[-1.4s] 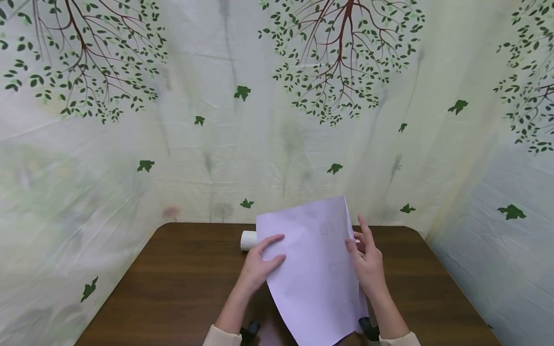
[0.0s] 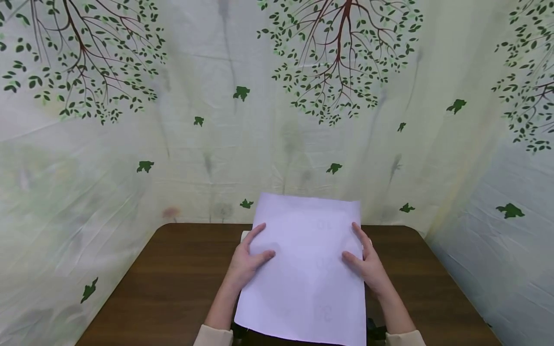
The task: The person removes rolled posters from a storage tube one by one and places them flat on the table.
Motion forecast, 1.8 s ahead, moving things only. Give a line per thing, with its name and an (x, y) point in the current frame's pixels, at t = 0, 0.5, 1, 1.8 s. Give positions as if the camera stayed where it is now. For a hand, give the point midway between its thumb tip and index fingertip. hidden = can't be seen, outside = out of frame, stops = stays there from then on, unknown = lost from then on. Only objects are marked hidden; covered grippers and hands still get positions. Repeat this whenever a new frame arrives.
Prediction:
pale lavender poster sheet: (306, 266) (306, 264) (306, 276) (308, 297)
left hand: (263, 237) (264, 237) (260, 249) (261, 277)
right hand: (339, 237) (339, 240) (335, 251) (333, 279)

